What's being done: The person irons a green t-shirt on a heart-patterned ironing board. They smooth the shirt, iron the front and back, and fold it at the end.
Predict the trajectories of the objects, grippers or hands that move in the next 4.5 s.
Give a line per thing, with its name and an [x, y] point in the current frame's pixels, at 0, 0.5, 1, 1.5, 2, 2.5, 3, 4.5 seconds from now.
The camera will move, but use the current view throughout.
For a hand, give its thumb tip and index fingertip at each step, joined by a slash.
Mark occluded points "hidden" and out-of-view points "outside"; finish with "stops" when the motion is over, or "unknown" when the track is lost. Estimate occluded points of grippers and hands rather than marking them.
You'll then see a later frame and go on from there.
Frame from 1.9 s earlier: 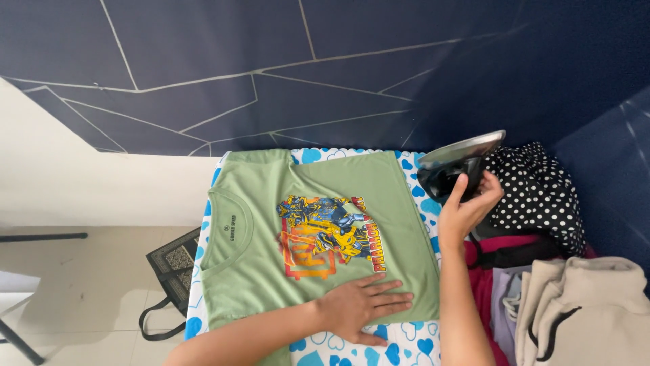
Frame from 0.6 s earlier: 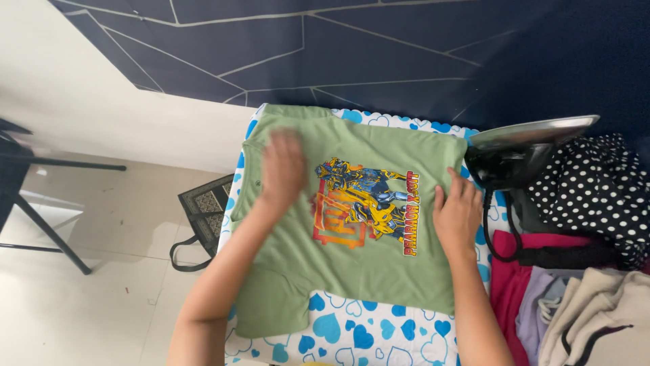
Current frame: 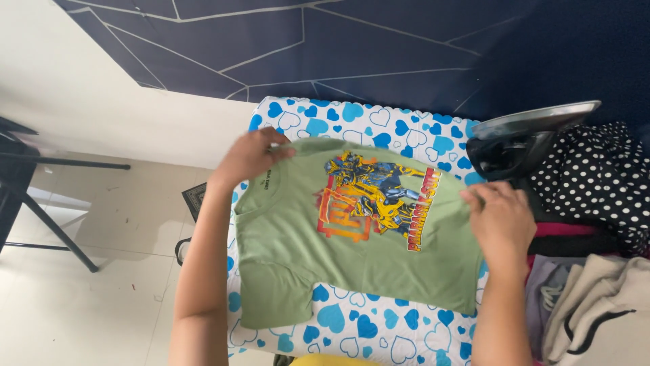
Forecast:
green t-shirt: [355, 219] [414, 52] [367, 176] [362, 184] [356, 199] stops
black and silver clothes iron: [526, 140] [526, 140] [526, 140] [526, 140] [519, 129] [482, 117] [377, 206] [394, 209]
left hand: [292, 151]/[289, 143] [250, 47]/[239, 30] [280, 227]/[296, 207] [301, 262]/[303, 253] [334, 189]/[323, 144] [323, 161]/[302, 130] [323, 146]/[308, 117] [306, 137]/[293, 111]
right hand: [464, 192]/[474, 193] [595, 148]/[594, 137] [454, 233]/[455, 215] [445, 251]/[441, 236] [496, 152]/[543, 150] [506, 113]/[536, 112] [385, 206]/[394, 197] [391, 203]/[415, 203]

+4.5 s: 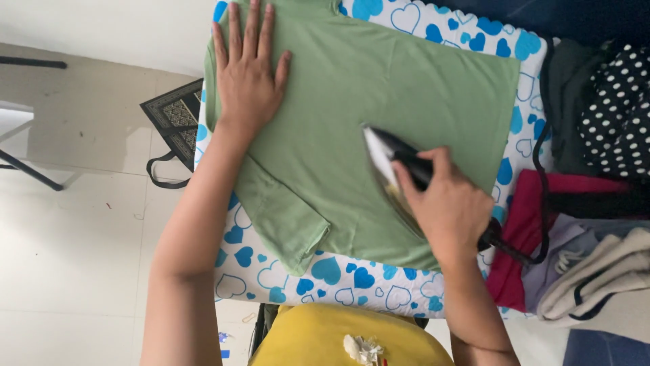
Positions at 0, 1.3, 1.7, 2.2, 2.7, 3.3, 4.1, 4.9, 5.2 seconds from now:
green t-shirt: [350, 137] [350, 137] [366, 139] [358, 131] stops
black and silver clothes iron: [411, 181] [278, 68] [349, 77] [340, 219] [331, 144] [305, 167] [290, 164] [490, 202] [468, 248]
left hand: [289, 51]/[269, 6] [200, 66]/[211, 64] [308, 214]/[293, 190] [193, 234]/[191, 231] [191, 213]/[170, 203] [196, 202]/[185, 196] [177, 216]/[150, 204] [328, 108]/[319, 55] [328, 111]/[320, 59]
right hand: [400, 156]/[430, 159] [251, 5]/[289, 28] [322, 25]/[355, 31] [315, 160]/[345, 163] [307, 74]/[339, 86] [283, 104]/[311, 111] [247, 129]/[274, 129] [430, 131]/[491, 145] [396, 225]/[441, 227]

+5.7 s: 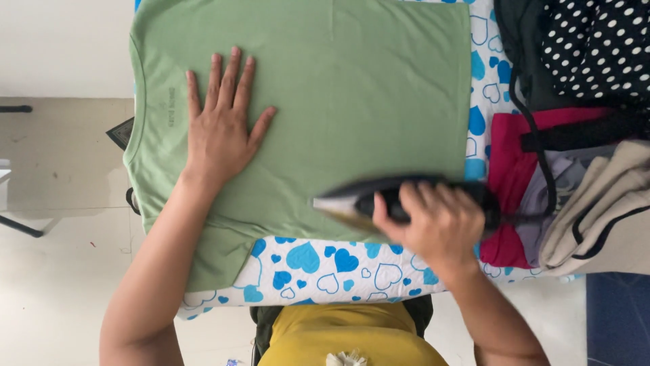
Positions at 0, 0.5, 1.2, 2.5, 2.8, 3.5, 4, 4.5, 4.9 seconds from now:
black and silver clothes iron: [404, 206] [416, 169] [410, 164] [463, 61] [386, 150] [321, 113] [253, 48] [260, 45] [286, 173]
left hand: [274, 110]/[250, 60] [259, 98]/[225, 49] [272, 111]/[227, 58] [354, 221]/[362, 166] [371, 288]/[404, 238] [378, 284]/[411, 237] [375, 282]/[404, 236] [377, 282]/[408, 234] [385, 279]/[414, 233]
right hand: [379, 190]/[414, 205] [401, 147]/[431, 169] [380, 158]/[421, 137] [450, 16]/[500, 36] [372, 106]/[394, 123] [274, 109]/[322, 88] [194, 32]/[250, 18] [201, 19]/[260, 12] [241, 195]/[289, 172]

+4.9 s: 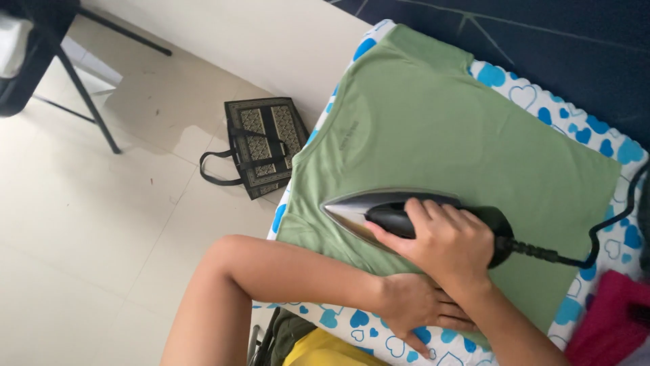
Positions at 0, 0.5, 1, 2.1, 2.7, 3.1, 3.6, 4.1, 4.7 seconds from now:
black and silver clothes iron: [416, 224] [384, 197] [416, 155] [487, 279] [524, 302] [530, 261] [518, 250] [532, 243] [570, 177]
left hand: [428, 358]/[475, 328] [428, 358]/[471, 326] [434, 315]/[426, 308] [357, 203]/[354, 155] [361, 200]/[355, 153] [357, 200]/[353, 153] [355, 206]/[349, 158] [354, 206]/[349, 158] [353, 198]/[323, 143]
right hand: [364, 221]/[419, 225] [328, 193]/[377, 188] [388, 119]/[418, 125] [470, 263]/[481, 282] [501, 282]/[522, 313] [517, 257]/[552, 260] [499, 240]/[558, 255] [541, 220]/[575, 261] [588, 143]/[624, 182]

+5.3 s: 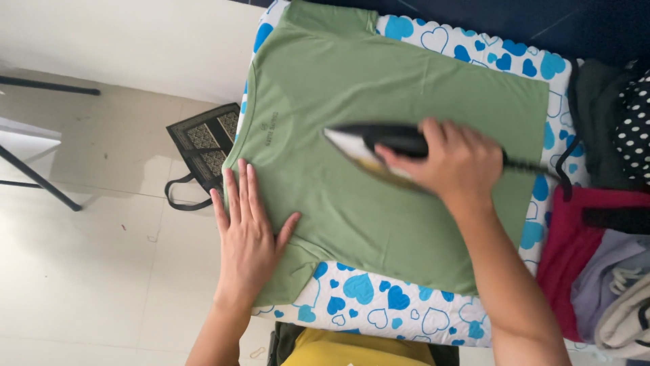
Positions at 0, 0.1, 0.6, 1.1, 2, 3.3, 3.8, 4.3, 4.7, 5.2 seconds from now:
black and silver clothes iron: [406, 156] [401, 116] [385, 167] [324, 69] [336, 124] [295, 185] [403, 245] [444, 166] [461, 233] [467, 248]
left hand: [298, 213]/[249, 168] [296, 212]/[249, 167] [296, 212]/[252, 168] [279, 203]/[226, 166] [219, 197]/[189, 183] [216, 244]/[205, 253] [261, 218]/[263, 182] [292, 212]/[283, 167] [297, 212]/[280, 166] [298, 210]/[280, 165]
right hand: [376, 150]/[432, 139] [367, 102]/[425, 84] [347, 155]/[402, 150] [287, 42]/[341, 20] [303, 112]/[356, 94] [256, 204]/[300, 173] [374, 271]/[417, 252] [412, 164]/[469, 157] [435, 242]/[476, 241] [442, 251]/[484, 259]

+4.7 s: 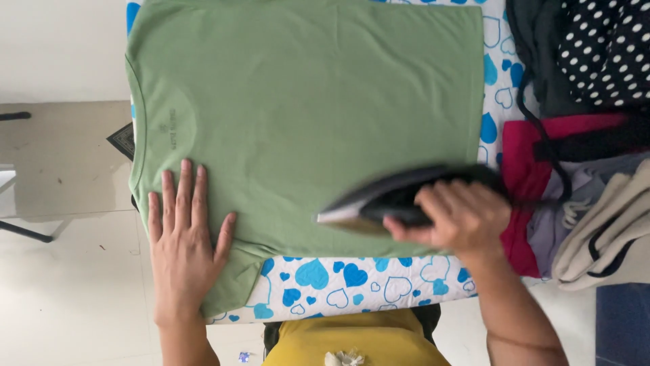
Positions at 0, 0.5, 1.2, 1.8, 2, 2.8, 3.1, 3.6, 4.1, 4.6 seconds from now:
black and silver clothes iron: [411, 200] [420, 215] [416, 159] [466, 36] [457, 86] [452, 76] [373, 168] [344, 44] [286, 117] [270, 119]
left hand: [233, 215]/[200, 169] [233, 213]/[200, 168] [238, 217]/[198, 171] [240, 213]/[201, 165] [239, 214]/[200, 166] [238, 211]/[196, 164] [242, 220]/[197, 173] [232, 215]/[189, 169] [243, 219]/[160, 183] [231, 213]/[142, 185]
right hand: [384, 216]/[429, 205] [394, 224]/[441, 223] [392, 153]/[449, 146] outside/[518, 13] [451, 52]/[507, 67] [437, 42]/[494, 67] [342, 165]/[398, 155] [302, 15]/outside [239, 114]/[302, 93] [228, 110]/[283, 86]

